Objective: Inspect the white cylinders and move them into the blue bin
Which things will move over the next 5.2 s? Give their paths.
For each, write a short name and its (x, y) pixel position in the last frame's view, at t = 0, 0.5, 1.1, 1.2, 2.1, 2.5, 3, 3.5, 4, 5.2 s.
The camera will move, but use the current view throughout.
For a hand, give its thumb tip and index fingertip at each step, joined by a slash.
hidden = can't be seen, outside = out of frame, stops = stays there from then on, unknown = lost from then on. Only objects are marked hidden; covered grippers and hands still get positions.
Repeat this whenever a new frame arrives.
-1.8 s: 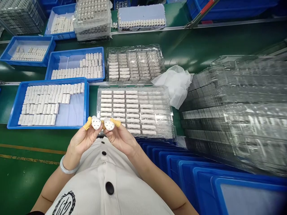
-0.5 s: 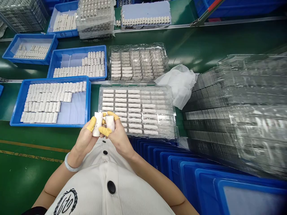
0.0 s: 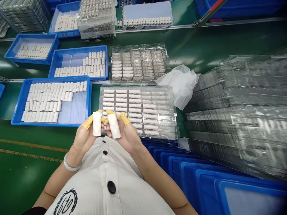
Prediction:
white cylinder: (97, 124) (98, 124) (98, 127) (99, 127) (99, 129) (99, 126) (100, 124) (102, 124) (109, 123) (148, 96)
white cylinder: (114, 126) (116, 126) (118, 131) (118, 131) (117, 133) (117, 129) (119, 126) (123, 125) (124, 125) (151, 96)
left hand: (93, 115)/(101, 112) (93, 115)/(102, 113) (94, 116)/(105, 119) (94, 117)/(105, 118) (95, 117)/(105, 121) (93, 115)/(105, 118) (94, 114)/(105, 116) (96, 115)/(107, 117) (104, 118)/(108, 116) (101, 128)/(101, 125)
right hand: (121, 110)/(107, 112) (117, 112)/(107, 109) (115, 116)/(109, 116) (118, 112)/(108, 114) (111, 120)/(108, 118) (117, 112)/(110, 113) (116, 117)/(111, 111) (113, 118)/(113, 114) (109, 121)/(114, 113) (145, 100)/(146, 96)

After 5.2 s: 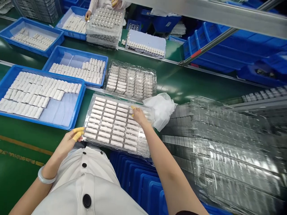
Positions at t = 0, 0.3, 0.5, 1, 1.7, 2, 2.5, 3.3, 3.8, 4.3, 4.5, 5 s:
white cylinder: (57, 94) (57, 94) (57, 94) (57, 91) (76, 118) (75, 127) (74, 130) (70, 133) (66, 137) (68, 131) (71, 129) (77, 126)
white cylinder: (61, 96) (61, 96) (61, 96) (61, 92) (82, 121) (85, 127) (84, 130) (78, 134) (75, 136) (80, 137) (88, 132) (91, 128)
left hand: (83, 132)/(84, 129) (69, 119)/(70, 118) (62, 105)/(62, 105) (64, 92)/(61, 89) (81, 122)/(86, 122) (79, 130)/(83, 121) (78, 133)/(83, 122) (81, 134)/(83, 127) (78, 134)/(81, 126) (74, 129)/(77, 122) (74, 118)/(80, 122) (74, 121)/(80, 122)
right hand: (130, 114)/(132, 110) (133, 117)/(132, 110) (131, 119)/(131, 113) (106, 129)/(103, 123) (84, 122)/(82, 118) (85, 129)/(85, 121) (86, 131)/(85, 121) (89, 138)/(84, 128) (82, 138)/(84, 127) (87, 128)/(86, 127) (93, 122)/(88, 124) (95, 123)/(89, 123)

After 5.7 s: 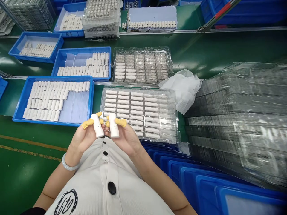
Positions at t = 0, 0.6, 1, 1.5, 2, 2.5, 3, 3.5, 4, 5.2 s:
white cylinder: (97, 125) (95, 126) (94, 126) (94, 126) (94, 124) (95, 125) (94, 124) (97, 125) (96, 124) (115, 124)
white cylinder: (113, 125) (110, 126) (109, 125) (108, 126) (110, 125) (111, 124) (112, 124) (116, 124) (114, 124) (128, 125)
left hand: (95, 119)/(101, 115) (92, 116)/(102, 114) (93, 115)/(102, 113) (91, 115)/(103, 118) (91, 113)/(101, 112) (93, 115)/(104, 118) (91, 113)/(103, 115) (94, 114)/(106, 116) (92, 113)/(106, 117) (106, 122)/(107, 118)
right hand: (112, 119)/(108, 118) (117, 113)/(103, 118) (112, 117)/(104, 115) (113, 115)/(104, 117) (114, 114)/(105, 114) (115, 114)/(107, 117) (116, 113)/(104, 113) (111, 119)/(110, 120) (118, 112)/(107, 113) (117, 120)/(116, 118)

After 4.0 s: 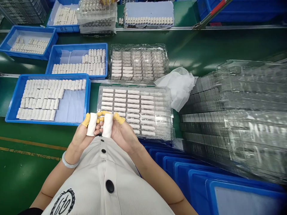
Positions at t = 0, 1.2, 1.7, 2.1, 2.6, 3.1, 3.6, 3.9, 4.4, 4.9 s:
white cylinder: (92, 124) (109, 123) (146, 94) stops
white cylinder: (108, 125) (117, 125) (150, 92) (159, 94) stops
white cylinder: (48, 115) (48, 115) (48, 115) (48, 115) (48, 115) (45, 116) (57, 113) (82, 116) (91, 127) (95, 129)
white cylinder: (53, 115) (53, 115) (53, 115) (53, 115) (53, 115) (52, 115) (61, 113) (88, 118) (102, 126) (106, 128)
left hand: (88, 113)/(102, 116) (103, 121)/(104, 117) (97, 128)/(96, 125) (99, 128)/(98, 126) (91, 122)/(92, 121) (55, 111)/(52, 111) (64, 108)/(62, 109) (90, 114)/(89, 111) (97, 129)/(99, 117) (99, 131)/(99, 120)
right hand: (114, 111)/(102, 113) (113, 119)/(113, 116) (144, 95)/(145, 93) (159, 96)/(161, 92) (160, 98)/(160, 93) (144, 110)/(143, 105) (121, 117)/(119, 113) (96, 118)/(93, 114) (103, 126)/(101, 118) (104, 128)/(101, 119)

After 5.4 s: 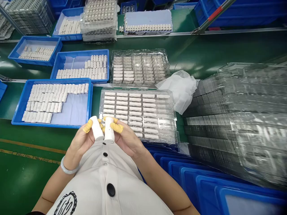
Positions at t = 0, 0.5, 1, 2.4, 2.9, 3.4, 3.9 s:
white cylinder: (96, 128) (98, 126) (97, 126) (98, 83) hidden hidden hidden
white cylinder: (109, 130) (112, 126) (111, 126) (104, 84) (101, 86) (84, 119) (79, 132)
left hand: (93, 118)/(100, 121) (92, 121)/(98, 120) (92, 122)/(97, 121) (72, 130)/(74, 129) (69, 123)/(73, 124) (85, 117)/(88, 115) (82, 126)/(85, 119)
right hand: (109, 122)/(104, 121) (112, 118)/(107, 120) (111, 118)/(106, 121) (100, 81)/(101, 82) (102, 80)/(98, 83) (88, 118)/(86, 118) (84, 124)/(83, 128)

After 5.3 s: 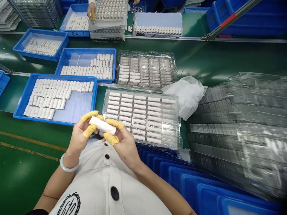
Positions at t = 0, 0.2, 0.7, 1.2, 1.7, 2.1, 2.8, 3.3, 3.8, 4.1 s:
white cylinder: (103, 125) (104, 126) (119, 125) (166, 115) (172, 104) stops
white cylinder: (59, 104) (59, 104) (59, 104) (59, 104) (59, 104) (59, 103) (86, 112) (103, 125) (105, 128) (105, 128)
white cylinder: (63, 105) (63, 105) (63, 105) (63, 105) (63, 105) (63, 103) (91, 112) (113, 126) (115, 127) (115, 128)
left hand: (95, 124)/(97, 113) (96, 125)/(97, 114) (100, 126)/(100, 113) (105, 127)/(103, 120) (91, 120)/(91, 116) (65, 101)/(62, 100) (91, 110)/(94, 112) (103, 128)/(105, 119) (106, 132)/(108, 121) (106, 132)/(108, 122)
right hand: (104, 134)/(107, 122) (114, 127)/(108, 124) (111, 132)/(113, 119) (155, 117)/(155, 113) (165, 107)/(163, 103) (157, 116)/(156, 112) (109, 118)/(107, 115) (109, 127)/(107, 118) (110, 128)/(108, 118) (110, 129)/(108, 119)

